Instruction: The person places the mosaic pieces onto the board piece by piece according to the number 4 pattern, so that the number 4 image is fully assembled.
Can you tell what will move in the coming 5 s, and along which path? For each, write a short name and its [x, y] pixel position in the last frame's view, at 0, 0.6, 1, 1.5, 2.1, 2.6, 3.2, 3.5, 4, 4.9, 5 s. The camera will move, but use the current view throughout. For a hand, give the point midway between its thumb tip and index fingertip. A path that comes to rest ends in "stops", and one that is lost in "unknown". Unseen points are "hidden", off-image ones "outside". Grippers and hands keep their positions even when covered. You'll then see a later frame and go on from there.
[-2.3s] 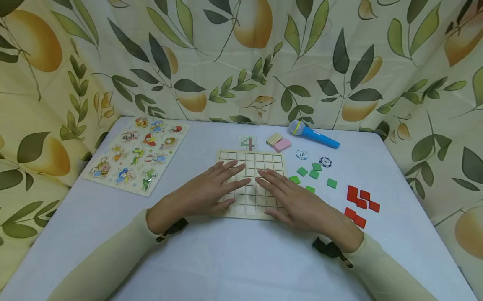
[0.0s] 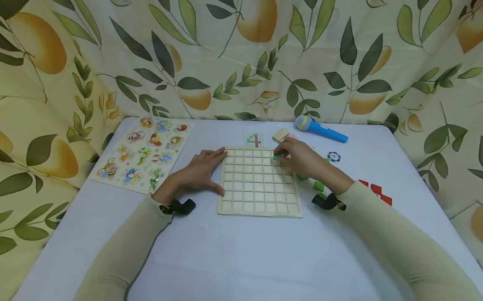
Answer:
green square tile: [277, 156] [266, 154] stops
green square tile: [322, 169] [322, 169] [322, 169] [322, 169] [321, 167] [321, 166] [321, 166] [309, 157] [257, 159] stops
right hand: [286, 159] [273, 153] [290, 148] [332, 168] [328, 167] [329, 166] [329, 166] [317, 159] [267, 160] [316, 158] [319, 167]

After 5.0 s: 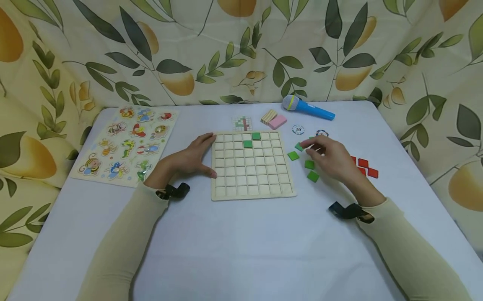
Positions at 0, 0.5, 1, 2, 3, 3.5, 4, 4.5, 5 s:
light green square tile: [293, 156] [293, 156] [265, 152] [238, 152] stops
light green square tile: [312, 176] [312, 176] [312, 176] [312, 176] [313, 174] [312, 173] [262, 162] [228, 161] [228, 161]
right hand: [309, 148] [300, 157] [273, 152] [269, 148] [321, 174] [321, 175] [272, 167] [238, 164] [241, 161]

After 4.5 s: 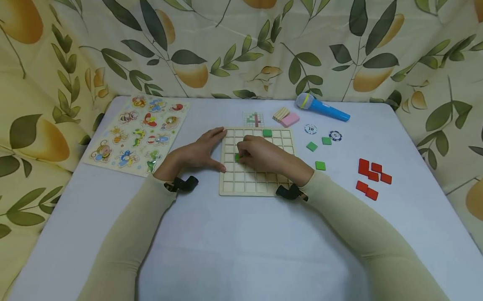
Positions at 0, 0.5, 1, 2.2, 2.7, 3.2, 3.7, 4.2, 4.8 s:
green square tile: [312, 146] [312, 146] [312, 146] [312, 147] [266, 158] [238, 167] stops
right hand: [249, 161] [252, 157] [326, 136] [322, 149] [276, 160] [249, 171] [269, 161] [330, 161] [323, 165]

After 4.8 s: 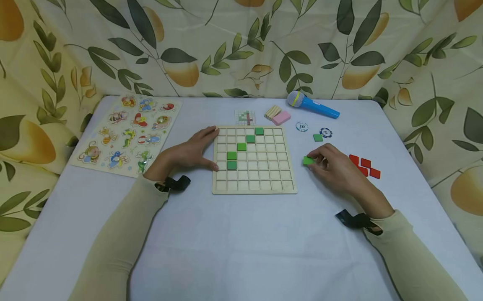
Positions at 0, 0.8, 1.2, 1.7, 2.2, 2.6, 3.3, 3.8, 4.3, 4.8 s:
light green square tile: [308, 161] [242, 163] stops
green square tile: [318, 137] [318, 137] [318, 137] [318, 137] [319, 137] [319, 137] [315, 143] [308, 142] [254, 163] [252, 164]
right hand: [314, 162] [251, 168] [262, 163] [363, 143] [329, 139] [326, 140] [325, 143] [313, 145] [264, 167] [266, 164]

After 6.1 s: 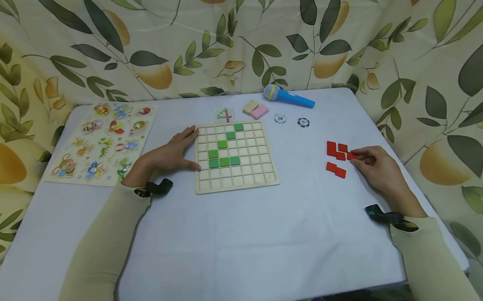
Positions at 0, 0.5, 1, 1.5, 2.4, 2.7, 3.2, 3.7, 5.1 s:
red square tile: [352, 156] [352, 156] [351, 156] [351, 155] [239, 133] stops
red square tile: [340, 172] [340, 172] [340, 172] [340, 172] [340, 172] [340, 172] [340, 172] [339, 171] [241, 142]
right hand: [359, 156] [360, 157] [359, 157] [359, 157] [247, 138] [250, 137] [342, 150] [346, 173] [251, 145]

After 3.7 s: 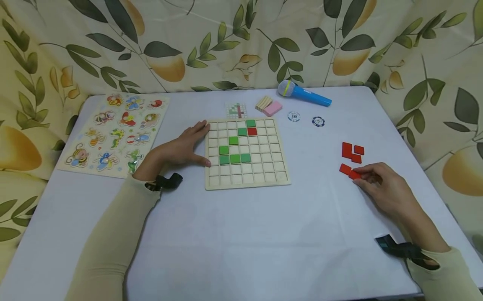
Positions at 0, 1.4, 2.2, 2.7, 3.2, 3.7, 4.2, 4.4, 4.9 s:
red square tile: [355, 175] [253, 139] stops
red square tile: [345, 169] hidden hidden [345, 169] [336, 166] [266, 150] [253, 147] stops
right hand: [363, 177] [263, 143] [284, 136] [356, 165] [343, 168] [277, 154] [263, 153] [271, 151] [376, 149]

